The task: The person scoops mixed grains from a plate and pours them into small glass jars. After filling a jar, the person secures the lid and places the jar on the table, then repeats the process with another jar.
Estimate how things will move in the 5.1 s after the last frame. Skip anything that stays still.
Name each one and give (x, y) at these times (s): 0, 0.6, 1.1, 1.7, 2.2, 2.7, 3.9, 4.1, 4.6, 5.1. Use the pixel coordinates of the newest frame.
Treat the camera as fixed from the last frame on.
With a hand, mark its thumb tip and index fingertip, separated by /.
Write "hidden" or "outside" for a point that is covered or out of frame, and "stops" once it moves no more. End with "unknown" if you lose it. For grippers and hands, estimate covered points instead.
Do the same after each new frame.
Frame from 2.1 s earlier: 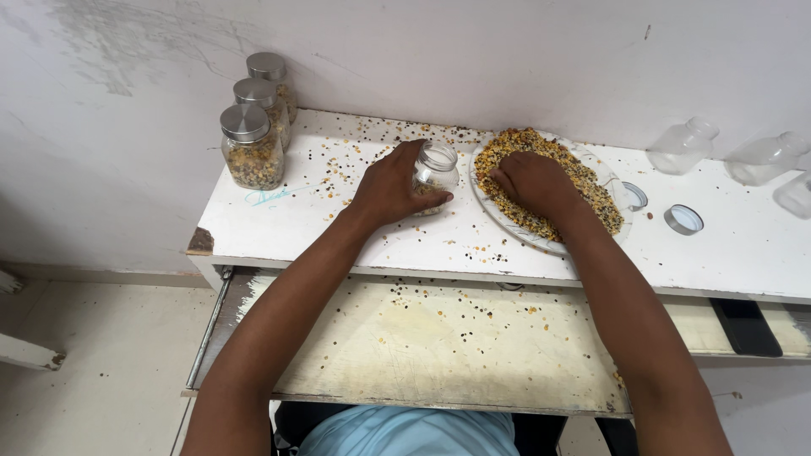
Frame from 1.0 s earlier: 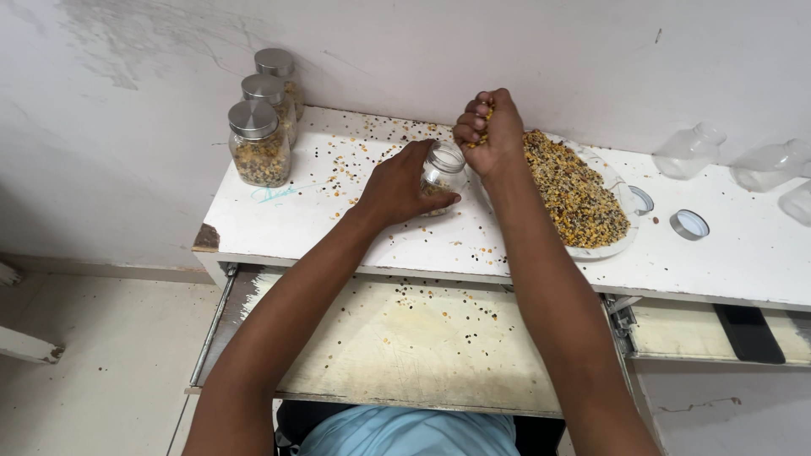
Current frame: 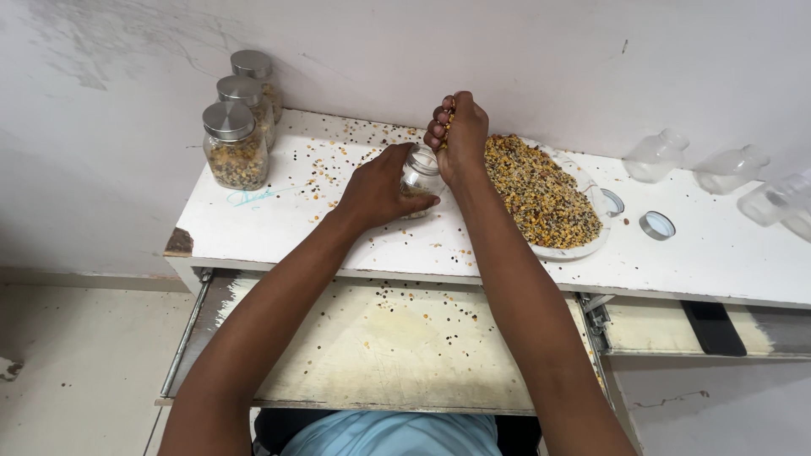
right hand: (456, 94)/(449, 105) (455, 95)/(447, 110) (454, 97)/(448, 112) (456, 98)/(447, 114) (457, 98)/(449, 116) (454, 96)/(448, 115) (452, 99)/(439, 114) (445, 99)/(434, 113) (446, 94)/(430, 87) (435, 115)/(436, 77)

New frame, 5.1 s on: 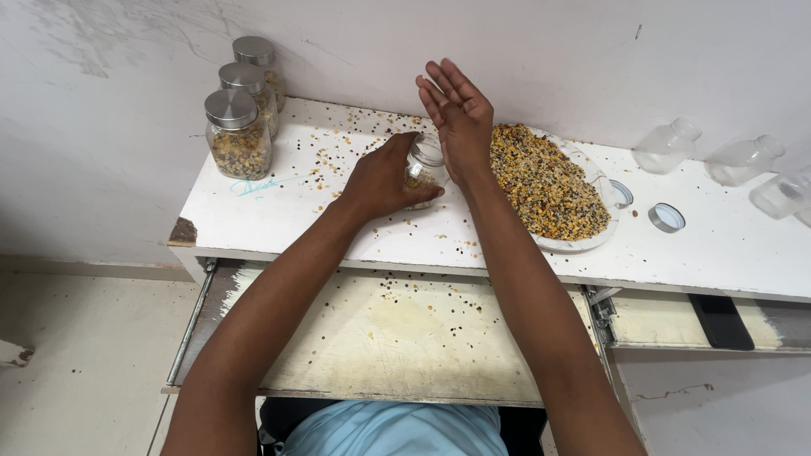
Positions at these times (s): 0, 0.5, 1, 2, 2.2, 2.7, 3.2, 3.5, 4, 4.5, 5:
handful of mixed grains: hidden hidden hidden hidden (568, 185) (591, 162) (485, 119) (455, 106) stops
right hand: (442, 102)/(444, 63) (440, 111)/(432, 65) (506, 113)/(497, 96) (553, 160)/(558, 170) (563, 160)/(570, 170) (603, 140)/(598, 146) (490, 85)/(491, 91) (461, 77)/(456, 85) (460, 79)/(451, 89) stops

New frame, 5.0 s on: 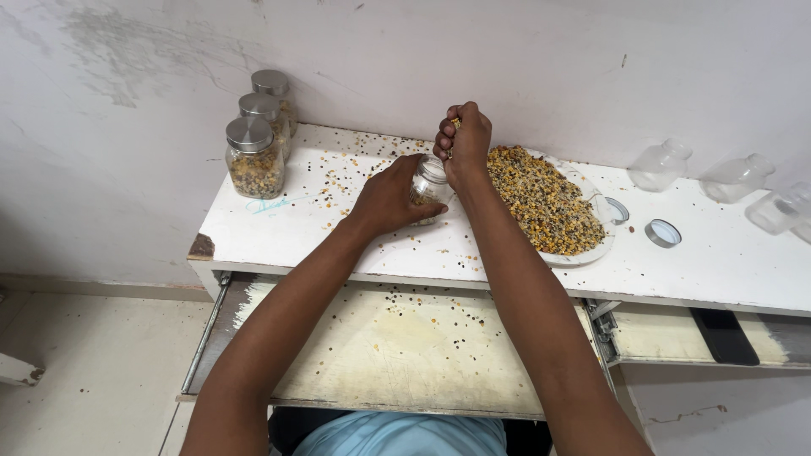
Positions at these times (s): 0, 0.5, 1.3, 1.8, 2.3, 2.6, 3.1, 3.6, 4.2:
right hand: (461, 109)/(452, 117) (462, 109)/(452, 118) (461, 111)/(452, 119) (460, 110)/(450, 119) (462, 110)/(450, 119) (462, 110)/(452, 121) (457, 109)/(443, 119) (466, 91)/(446, 124) (476, 101)/(441, 123)

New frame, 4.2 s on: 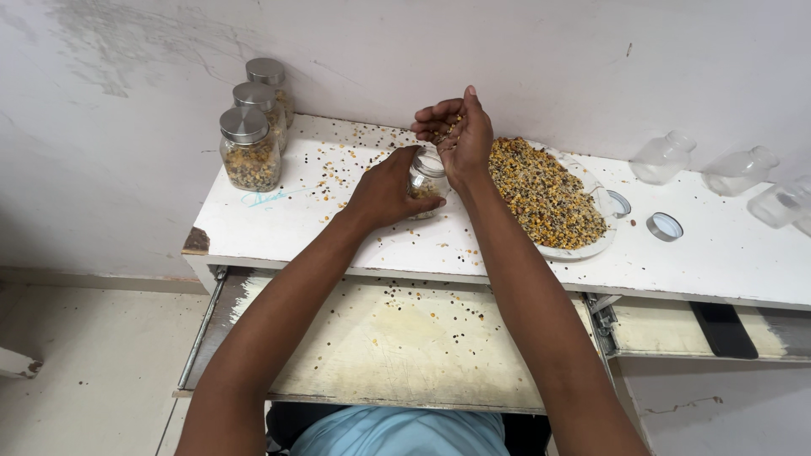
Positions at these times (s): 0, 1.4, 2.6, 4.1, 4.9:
handful of mixed grains: hidden hidden hidden (581, 184) (473, 120)
right hand: (476, 89)/(440, 112) (435, 116)/(429, 82) (462, 144)/(462, 71) (592, 159)/(584, 164) (471, 93)/(472, 98)

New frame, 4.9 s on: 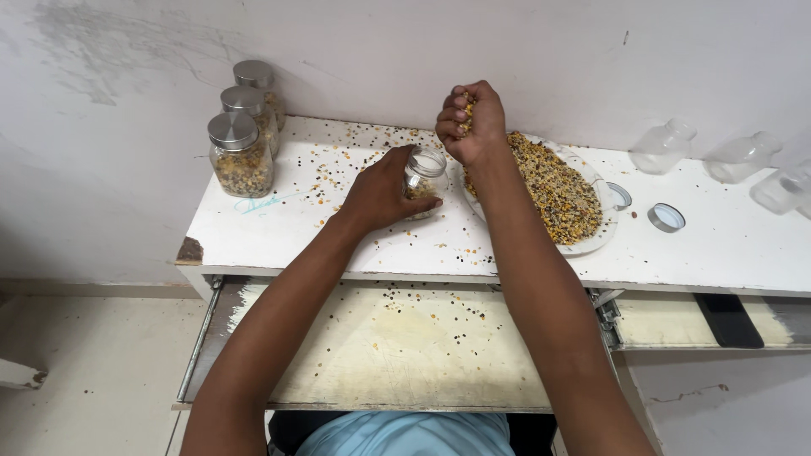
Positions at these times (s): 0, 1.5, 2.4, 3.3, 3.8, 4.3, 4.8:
handful of mixed grains: (466, 115) (450, 120) (449, 122) (447, 123) (445, 125) (442, 128) (438, 131)
right hand: (463, 88)/(464, 93) (456, 91)/(450, 100) (454, 91)/(447, 102) (452, 92)/(444, 103) (453, 90)/(443, 102) (451, 88)/(439, 107) (443, 94)/(439, 110)

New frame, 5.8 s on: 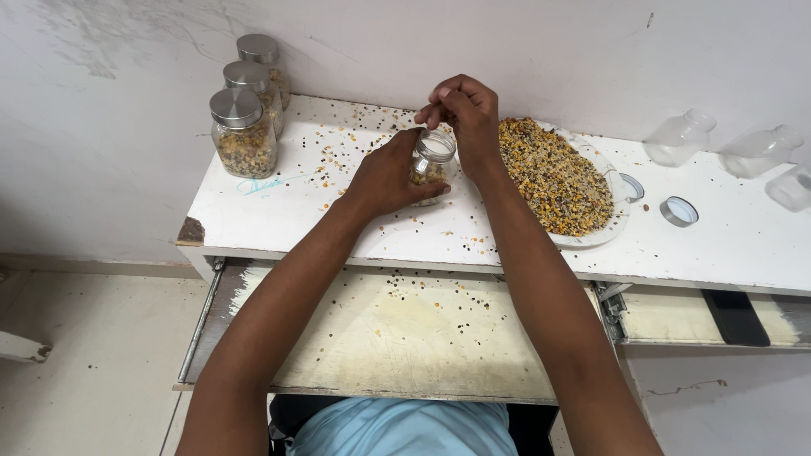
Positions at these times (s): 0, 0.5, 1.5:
left hand: (446, 193)/(421, 140) (447, 191)/(420, 131) (447, 198)/(423, 123)
right hand: (446, 86)/(434, 95) (442, 91)/(431, 84) (547, 108)/(547, 99)

